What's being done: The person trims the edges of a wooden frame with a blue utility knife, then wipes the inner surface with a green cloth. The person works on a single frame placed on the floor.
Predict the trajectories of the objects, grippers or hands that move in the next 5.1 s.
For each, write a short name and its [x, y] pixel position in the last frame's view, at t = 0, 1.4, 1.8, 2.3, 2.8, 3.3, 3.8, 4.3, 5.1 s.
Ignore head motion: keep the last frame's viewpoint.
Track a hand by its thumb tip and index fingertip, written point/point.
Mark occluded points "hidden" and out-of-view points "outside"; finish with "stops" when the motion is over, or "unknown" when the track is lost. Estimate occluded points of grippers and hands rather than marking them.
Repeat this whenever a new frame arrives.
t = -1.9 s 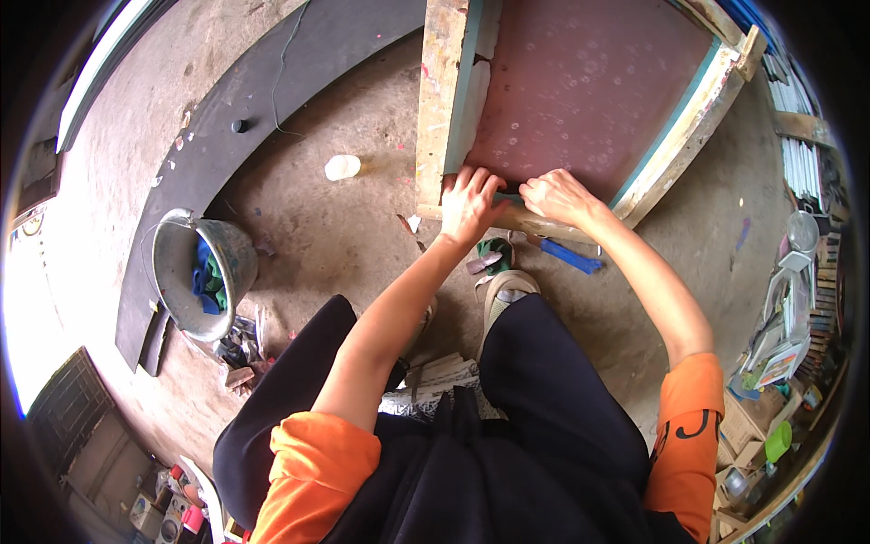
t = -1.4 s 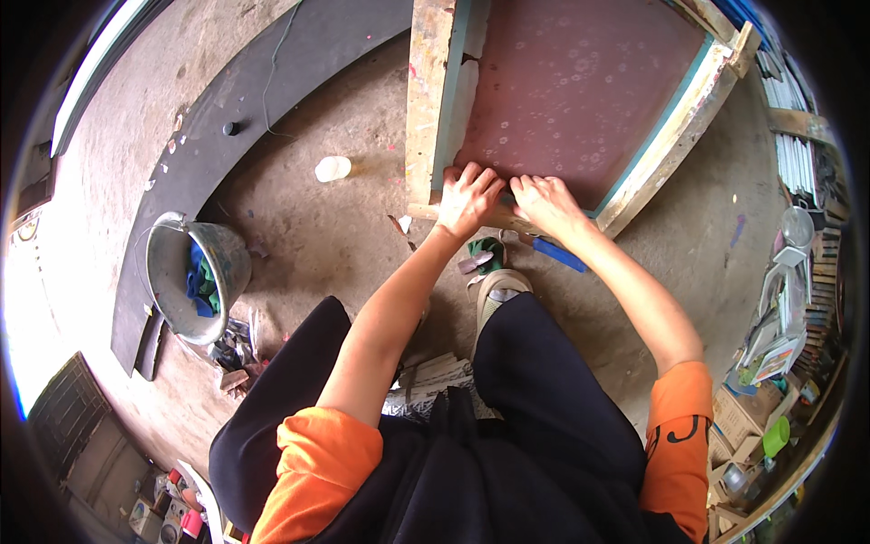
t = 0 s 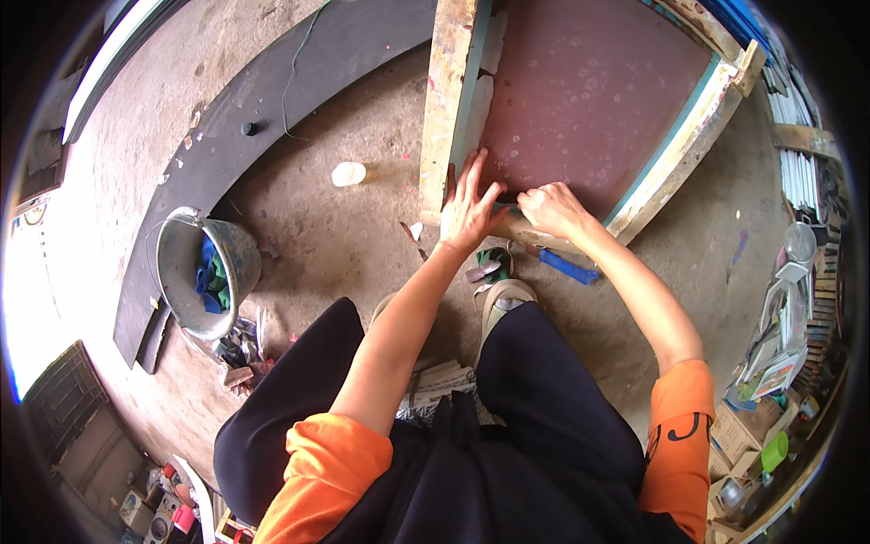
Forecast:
left hand: [504, 212]/[503, 189] [505, 214]/[488, 163] [497, 209]/[495, 183] [495, 199]/[498, 187] [482, 200]/[480, 163] [498, 208]/[484, 161] [488, 195]/[484, 156] [485, 199]/[484, 158] [483, 203]/[480, 158]
right hand: [527, 204]/[529, 204] [517, 211]/[525, 213] [516, 204]/[525, 205] [516, 196]/[518, 193] [507, 207]/[513, 211] [509, 205]/[519, 206] [514, 195]/[514, 191] [511, 198]/[515, 195] [544, 204]/[551, 206]

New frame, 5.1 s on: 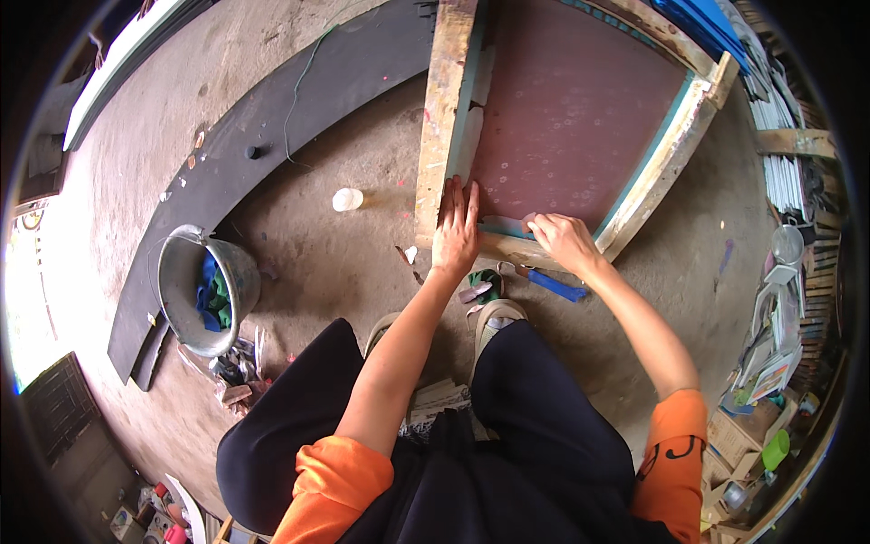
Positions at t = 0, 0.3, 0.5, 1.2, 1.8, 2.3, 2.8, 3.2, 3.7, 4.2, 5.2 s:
reddish-brown tape strip: [514, 223] [533, 227] [535, 227] [575, 240] [585, 254] [563, 244] [609, 253] [619, 243] [593, 251] [590, 329] [448, 268]
left hand: [475, 226]/[472, 183] [494, 229]/[472, 182] [495, 229]/[471, 183] unknown
right hand: [533, 226]/[539, 227] [545, 233]/[549, 236] [545, 233]/[548, 236] [608, 241]/[603, 245] [612, 235]/[609, 241] [563, 242]/[567, 243] [607, 251]/[605, 248] [636, 239]/[645, 213] [620, 265]/[659, 197] [619, 308]/[643, 253] [594, 254]/[597, 250]

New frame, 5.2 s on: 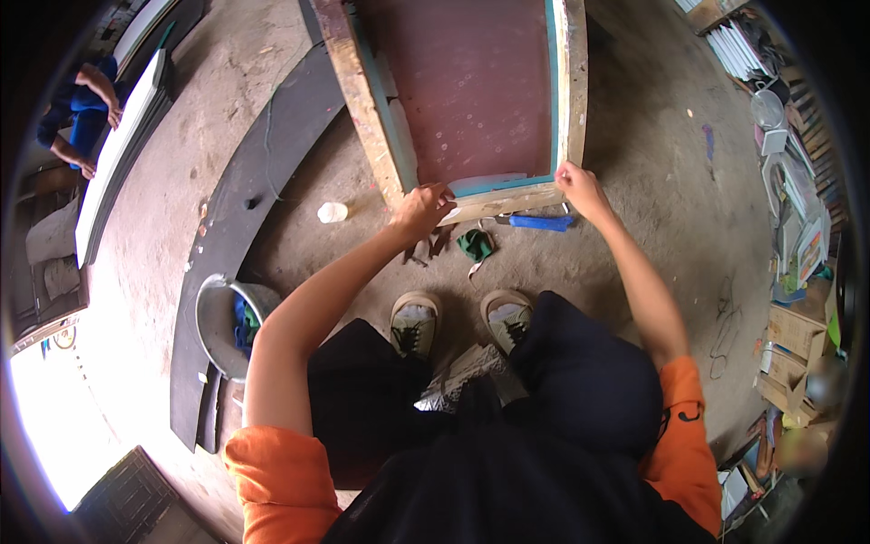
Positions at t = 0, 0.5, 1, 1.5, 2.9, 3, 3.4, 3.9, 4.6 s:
left hand: [452, 205]/[450, 197] [525, 186]/[527, 173] [524, 175]/[524, 171] [524, 174]/[523, 170] [506, 224]/[517, 190] stops
right hand: [556, 180]/[559, 176] [560, 186]/[561, 185] [556, 185]/[558, 185] [553, 187]/[559, 182] [541, 186]/[546, 182] [543, 184]/[548, 180] [545, 145]/[554, 132] [541, 179]/[546, 171] [550, 176]/[551, 172]

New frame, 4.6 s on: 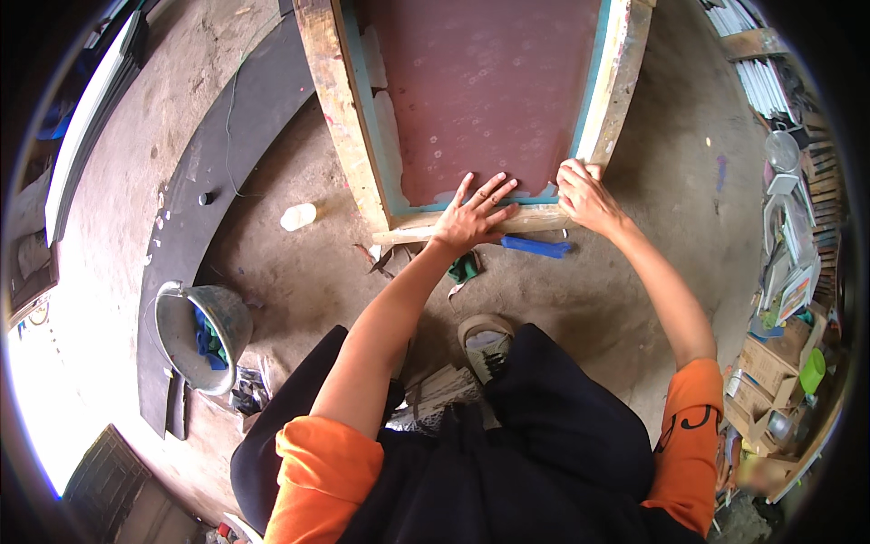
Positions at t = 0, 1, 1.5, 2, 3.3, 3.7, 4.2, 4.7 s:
thin reddish-brown tape strip: hidden [565, 159] [569, 161] [596, 148] [626, 137] [629, 138] [633, 133] [588, 143]
left hand: [501, 241]/[519, 207] [506, 241]/[521, 203] [538, 224]/[543, 174] [540, 221]/[542, 171] [556, 132]/[561, 102] [554, 120]/[558, 112] [565, 97]/[564, 88] [477, 188]/[478, 182]
right hand: [562, 197]/[563, 192] [557, 182]/[565, 177] [564, 185]/[568, 182] [602, 166]/[606, 166] [582, 153]/[602, 142] [580, 156]/[599, 144] [584, 156]/[595, 143] [560, 158]/[570, 136]

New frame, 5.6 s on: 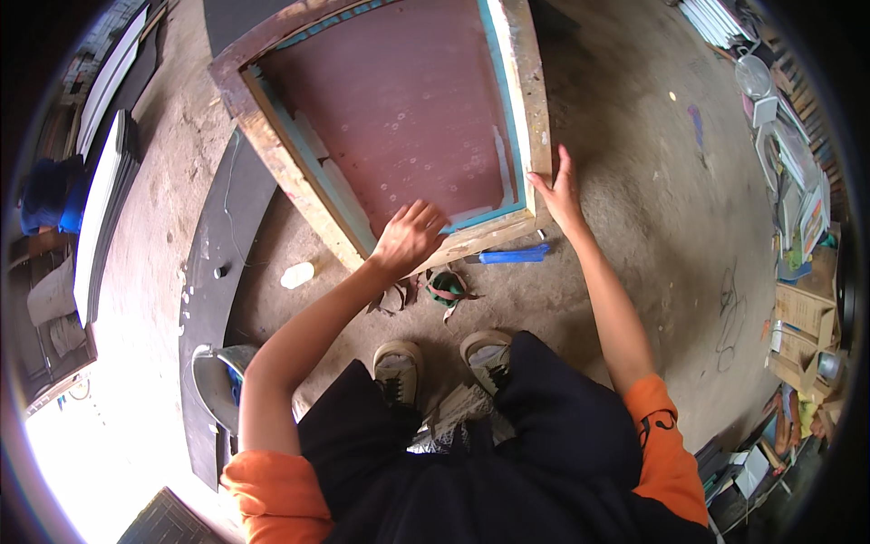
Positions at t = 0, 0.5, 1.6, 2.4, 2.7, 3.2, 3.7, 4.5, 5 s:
green cloth: [446, 287] [446, 287] [446, 287] [446, 287] [446, 287] [446, 287] [441, 296] [311, 357] [222, 438]
left hand: [446, 237]/[444, 223] [487, 130]/[481, 110] [446, 88]/[413, 52] [483, 135]/[476, 116] [484, 125]/[479, 110] [375, 291]/[391, 268] [422, 304]/[437, 280] [317, 309]/[298, 264] [218, 350]/[210, 326]
right hand: [528, 173]/[558, 147] [518, 177]/[533, 161] [514, 178]/[538, 158] [517, 181]/[541, 162] [516, 178]/[538, 158] [483, 225]/[479, 210] [451, 274]/[449, 268] [340, 292]/[333, 277] [305, 204]/[303, 170]

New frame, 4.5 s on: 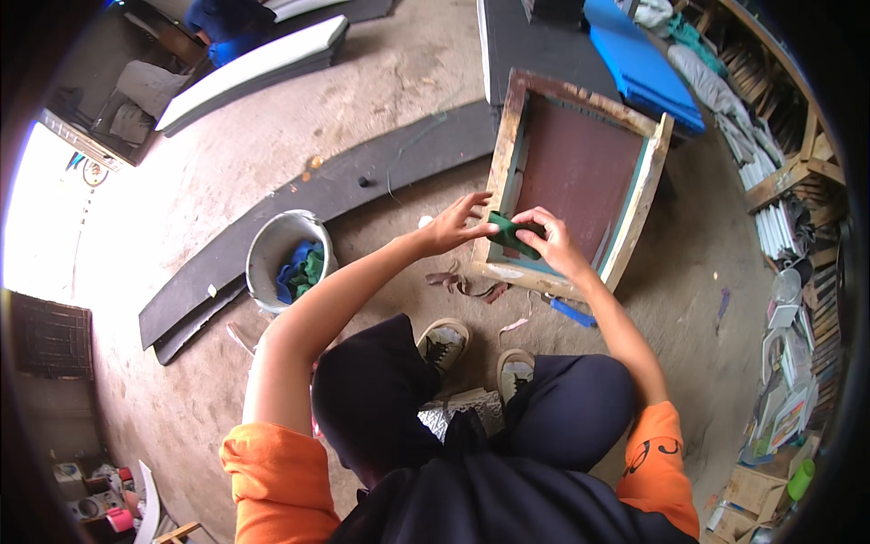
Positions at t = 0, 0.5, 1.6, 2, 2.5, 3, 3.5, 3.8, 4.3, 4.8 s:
green cloth: [515, 234] [457, 204] [504, 224] [494, 205] [487, 194] [495, 239] [527, 206] [531, 206] [526, 221] [610, 171]
small white plastic bottle: [426, 222] [426, 222] [426, 222] [429, 229] [458, 184] [491, 214] [489, 194] [455, 197] [451, 239] [478, 204]
left hand: [491, 234]/[491, 206] [471, 183]/[462, 173] [431, 239]/[420, 212] [438, 234]/[428, 221] [468, 201]/[457, 176] [479, 223]/[474, 193] [492, 200]/[478, 167] [462, 217]/[451, 185] [446, 257]/[452, 234] [510, 180]/[490, 152]
right hand: [518, 233]/[517, 224] [562, 174]/[559, 163] [502, 209]/[510, 204] [497, 206]/[502, 205] [508, 170]/[500, 169] [515, 196]/[505, 195] [550, 170]/[541, 166] [542, 194]/[539, 191] [547, 220]/[547, 220] [619, 168]/[623, 168]

